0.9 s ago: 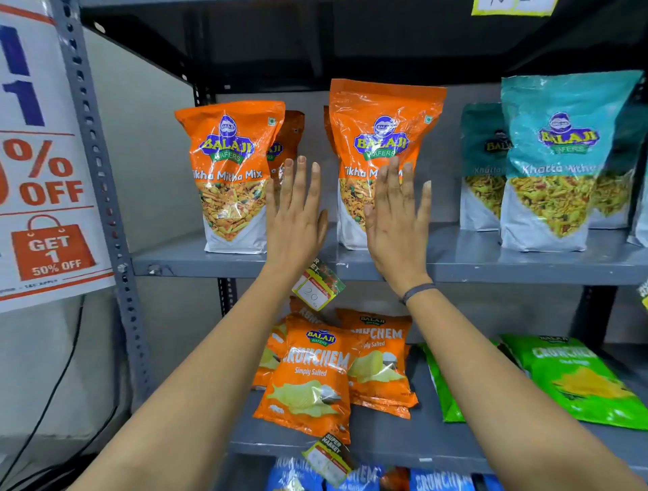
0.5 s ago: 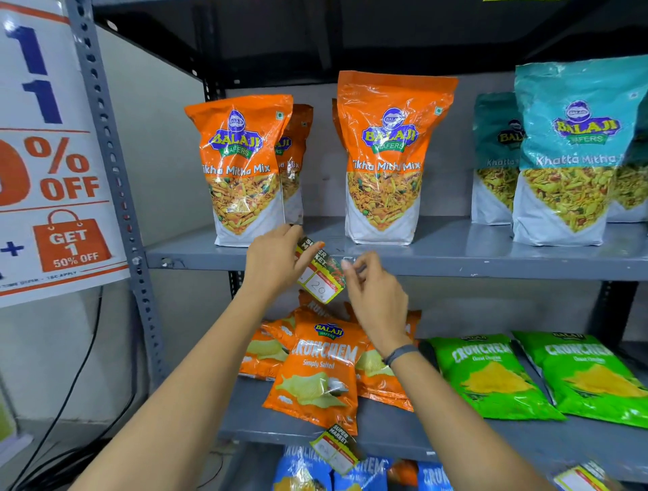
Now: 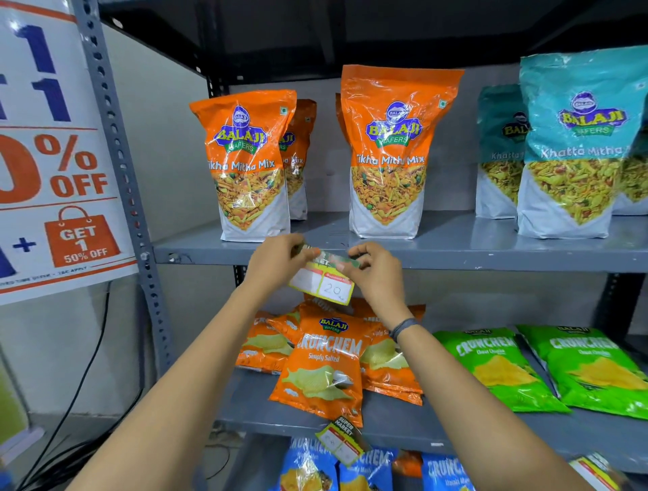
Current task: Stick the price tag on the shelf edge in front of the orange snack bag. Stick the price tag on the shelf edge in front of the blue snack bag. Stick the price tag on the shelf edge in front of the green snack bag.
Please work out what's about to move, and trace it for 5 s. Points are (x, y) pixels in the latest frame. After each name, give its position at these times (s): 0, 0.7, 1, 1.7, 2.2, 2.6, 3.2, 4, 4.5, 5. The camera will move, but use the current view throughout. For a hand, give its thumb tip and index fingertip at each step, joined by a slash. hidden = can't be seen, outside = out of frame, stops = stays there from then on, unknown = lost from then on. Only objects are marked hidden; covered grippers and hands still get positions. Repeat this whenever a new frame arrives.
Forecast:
yellow supermarket price tag: (599, 473) (599, 473) (599, 473) (599, 473) (599, 473) (599, 473) (599, 473) (599, 473) (607, 485) outside
left hand: (316, 247)/(297, 261) (314, 248)/(294, 263) (324, 248)/(299, 263) outside/(632, 307) outside outside outside (625, 397)/(603, 407) (592, 450)/(571, 443) (598, 461)/(582, 466)
right hand: (337, 262)/(349, 259) (335, 247)/(351, 261) (339, 247)/(353, 261) outside outside outside outside outside (615, 468)/(610, 477) (625, 475)/(634, 485)

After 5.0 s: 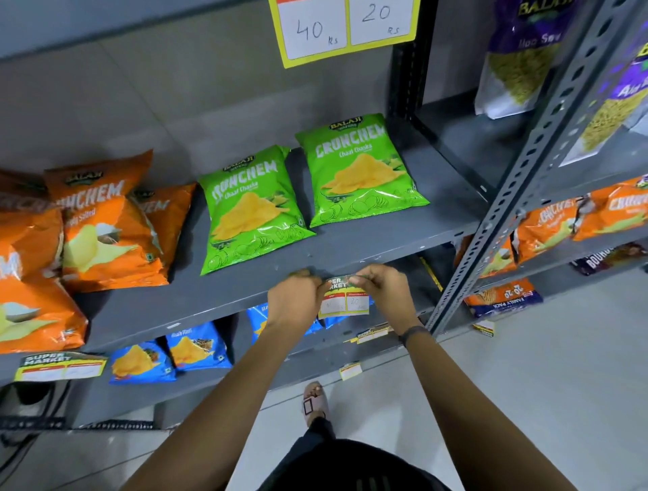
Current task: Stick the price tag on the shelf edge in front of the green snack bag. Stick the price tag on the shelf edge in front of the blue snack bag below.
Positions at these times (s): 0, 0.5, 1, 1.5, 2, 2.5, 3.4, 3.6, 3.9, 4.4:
yellow supermarket price tag: (344, 298) (343, 289) (347, 282) (342, 281) stops
yellow supermarket price tag: (61, 366) (61, 366) (61, 366) (61, 366) (64, 362) (65, 380) (60, 378) (55, 373) (49, 381) hidden
left hand: (325, 278)/(319, 284) (315, 290)/(310, 291) (337, 267)/(311, 275) (226, 294)/(219, 312) (19, 363)/(24, 366) (34, 359)/(35, 370) (32, 375)/(17, 390) (31, 367)/(15, 384) (44, 360)/outside outside
right hand: (352, 278)/(356, 286) (355, 290)/(365, 284) (352, 264)/(366, 264) (278, 302)/(284, 300) (79, 360)/(98, 374) (83, 362)/(91, 379) (73, 374)/(90, 370) (63, 361)/(81, 366) (62, 359)/(85, 358) (35, 343)/(37, 313)

